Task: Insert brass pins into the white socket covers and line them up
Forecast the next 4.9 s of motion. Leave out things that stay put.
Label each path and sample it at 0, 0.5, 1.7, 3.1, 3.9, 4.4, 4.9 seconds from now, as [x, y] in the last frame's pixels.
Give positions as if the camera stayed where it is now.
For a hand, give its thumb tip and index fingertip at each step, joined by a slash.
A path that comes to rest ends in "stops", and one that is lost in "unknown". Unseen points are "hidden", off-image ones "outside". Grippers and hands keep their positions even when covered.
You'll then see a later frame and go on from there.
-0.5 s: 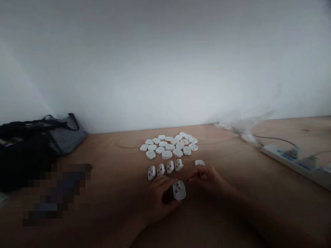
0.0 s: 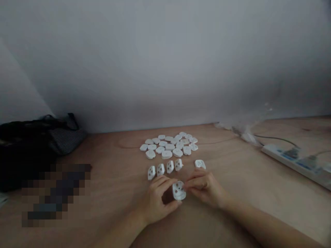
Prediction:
white socket cover: [179, 191] [178, 188] [186, 175] [186, 163] stops
white socket cover: [200, 165] [200, 165] [200, 165] [185, 187] [181, 187] stops
left hand: [180, 201]/[181, 182] [182, 199]/[181, 182] [181, 199]/[179, 179] [176, 191]/[180, 193] [172, 184]/[177, 184] [173, 185]/[177, 185] [176, 189]/[180, 190]
right hand: [186, 187]/[182, 191] [183, 197]/[178, 190] [186, 183]/[186, 168] [188, 200]/[182, 180] [181, 199]/[180, 182] [180, 201]/[179, 184] [180, 201]/[178, 183]

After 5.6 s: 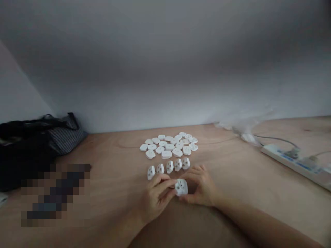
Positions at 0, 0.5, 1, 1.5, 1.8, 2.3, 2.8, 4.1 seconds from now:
white socket cover: [181, 187] [183, 185] [183, 186] [179, 190] [179, 191] [179, 193] [181, 190] [175, 183]
left hand: [175, 190]/[177, 184] [173, 189]/[178, 188] [172, 188]/[172, 191] [173, 183]/[174, 183] [178, 185]/[178, 186] [181, 188]/[180, 186] [177, 195]/[180, 186] [175, 192]/[172, 176]
right hand: [180, 200]/[180, 183] [183, 198]/[182, 181] [182, 199]/[182, 182] [179, 204]/[177, 184] [177, 207]/[176, 184] [178, 208]/[176, 186] [180, 204]/[178, 185] [182, 202]/[178, 197]

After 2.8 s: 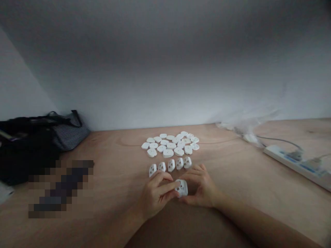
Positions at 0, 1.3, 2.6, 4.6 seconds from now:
white socket cover: [182, 188] [175, 182] [178, 187] hidden
left hand: [178, 193]/[181, 185] [175, 190]/[173, 175] [182, 199]/[177, 181] [178, 204]/[183, 185]
right hand: [180, 202]/[179, 184] [182, 200]/[178, 195] [181, 186]/[187, 187] unknown

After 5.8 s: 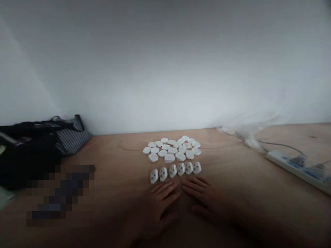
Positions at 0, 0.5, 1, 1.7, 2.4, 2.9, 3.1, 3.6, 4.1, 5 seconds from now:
white socket cover: [154, 176] [153, 177] [178, 189] [183, 187] [154, 178] stops
white socket cover: [163, 174] [163, 174] [163, 174] [163, 174] [163, 174] [163, 174] [171, 177] [189, 187] [188, 189] [164, 180]
left hand: [178, 218]/[183, 196] [155, 181]/[158, 169] [179, 198]/[175, 184] [183, 198]/[179, 183] [158, 185]/[158, 167] [166, 181]/[170, 166] [174, 184]/[173, 171] [194, 201]/[188, 173] [192, 199]/[184, 175] [163, 188]/[165, 170]
right hand: [193, 213]/[182, 187] [192, 213]/[181, 189] [195, 203]/[188, 186] [195, 202]/[185, 184] [196, 203]/[186, 184] [196, 202]/[187, 186] [196, 199]/[188, 183] [199, 195]/[189, 183] [200, 199]/[189, 189] [185, 182]/[179, 167]

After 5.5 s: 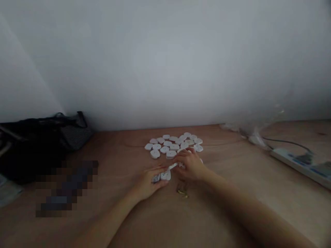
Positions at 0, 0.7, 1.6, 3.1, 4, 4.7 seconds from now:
white socket cover: [173, 166] [196, 186] [195, 187] [174, 171] stops
left hand: [167, 181]/[169, 168] [172, 187]/[175, 178] [178, 190]/[182, 183] [173, 170]/[173, 173] [176, 177]/[177, 171] [178, 191]/[181, 186]
right hand: [177, 168]/[172, 165] [197, 181]/[196, 177] [196, 199]/[197, 188] [193, 187]/[195, 192] [196, 184]/[198, 187] [185, 171]/[177, 163]

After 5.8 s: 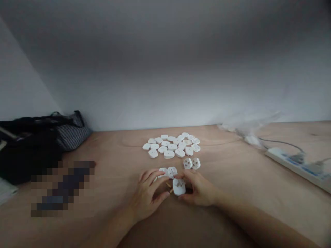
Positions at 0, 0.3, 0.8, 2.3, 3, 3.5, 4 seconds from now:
white socket cover: [179, 187] [179, 187] [180, 184] [180, 188] [182, 169] stops
left hand: [168, 192]/[171, 180] [172, 198]/[179, 186] [171, 195]/[177, 181] [174, 188]/[177, 186] [167, 193]/[171, 177] [167, 192]/[171, 176] [167, 192]/[172, 179]
right hand: [183, 197]/[176, 179] [182, 197]/[178, 178] [183, 195]/[178, 176] [181, 201]/[177, 181] [183, 178]/[181, 165] [188, 174]/[183, 160] [191, 169]/[189, 158]

